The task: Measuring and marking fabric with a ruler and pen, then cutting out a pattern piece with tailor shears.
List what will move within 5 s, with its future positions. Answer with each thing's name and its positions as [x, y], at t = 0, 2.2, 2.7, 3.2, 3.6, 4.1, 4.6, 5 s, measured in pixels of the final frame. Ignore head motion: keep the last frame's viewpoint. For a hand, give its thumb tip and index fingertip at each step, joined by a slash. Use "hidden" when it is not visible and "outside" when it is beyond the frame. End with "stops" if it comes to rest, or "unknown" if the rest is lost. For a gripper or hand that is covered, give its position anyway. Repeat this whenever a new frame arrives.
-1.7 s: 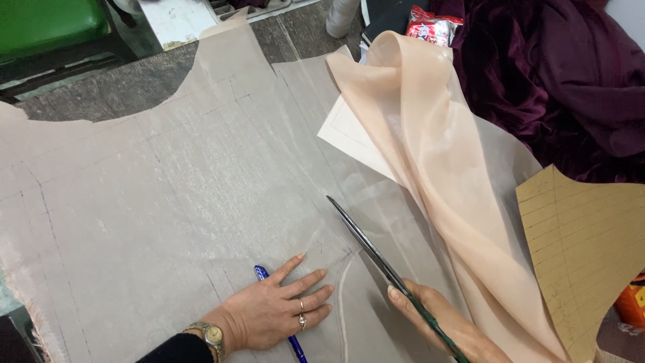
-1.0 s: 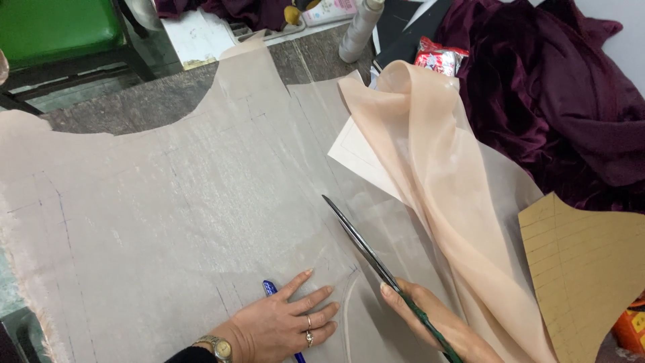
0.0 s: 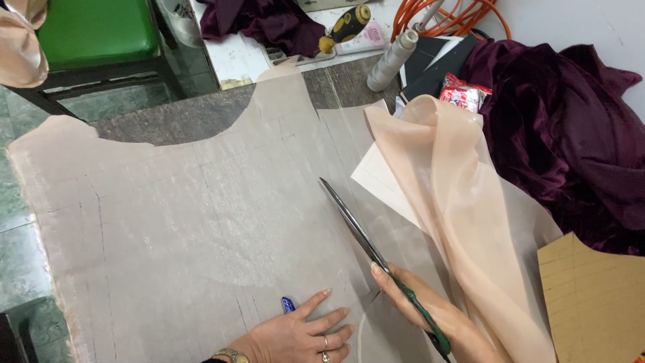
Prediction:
green-handled tailor shears: [382, 265] [344, 216] [332, 197] [350, 212] [379, 293] outside outside outside
blue ballpoint pen: [289, 309] [289, 309] [289, 309] [289, 309] [289, 309] [8, 282] outside outside
right hand: [372, 265]/[394, 289] [329, 208]/[358, 239] [318, 187]/[337, 225] [336, 209]/[358, 243] [369, 302]/[364, 328] outside outside outside

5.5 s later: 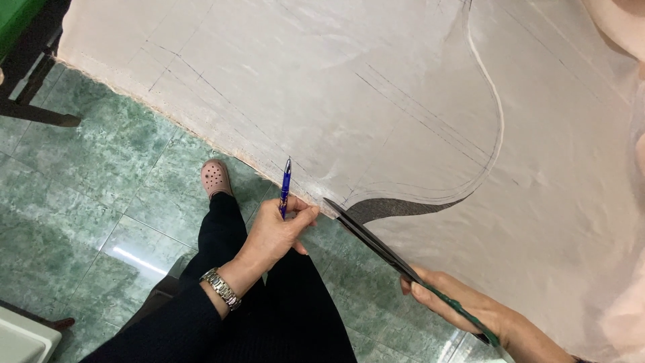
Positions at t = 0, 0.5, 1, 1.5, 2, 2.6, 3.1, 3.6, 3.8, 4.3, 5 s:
green-handled tailor shears: [408, 272] [393, 264] [392, 267] [393, 265] [372, 247] [370, 245] [365, 246] [368, 242] [357, 239] [342, 226] [340, 222]
blue ballpoint pen: [284, 197] [285, 198] [285, 199] [286, 199] [285, 203] [258, 203] [258, 202] [255, 198] [263, 198] [233, 188] [227, 178]
left hand: [319, 208]/[315, 222] [320, 210]/[317, 220] [320, 210]/[317, 221] [320, 211]/[317, 222] [317, 213]/[316, 220] [291, 193]/[291, 199] [290, 193]/[292, 199] [289, 195]/[289, 202] [294, 196]/[293, 202] [259, 174]/[261, 179] [251, 162]/[246, 171]
right hand: [409, 286]/[407, 300] [392, 279]/[396, 292] [389, 280]/[400, 294] [388, 278]/[402, 293] [360, 258]/[362, 268] [366, 258]/[354, 240] [376, 280]/[354, 247] [395, 304]/[372, 257] [389, 313]/[360, 254] [364, 267]/[342, 237] [359, 258]/[344, 225]

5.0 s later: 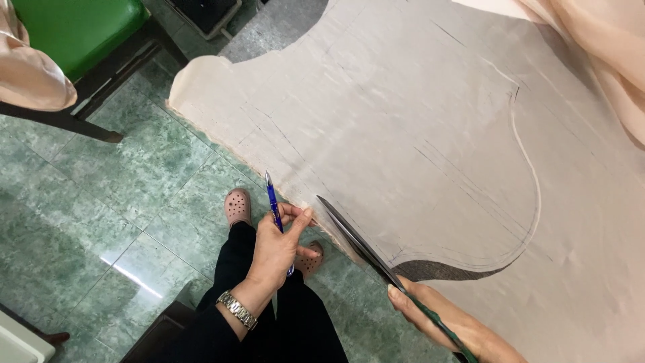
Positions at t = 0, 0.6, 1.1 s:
green-handled tailor shears: [391, 279] [378, 268] [362, 253]
right hand: [414, 320]/[391, 281] [384, 266]/[380, 269] [373, 290]/[355, 264]

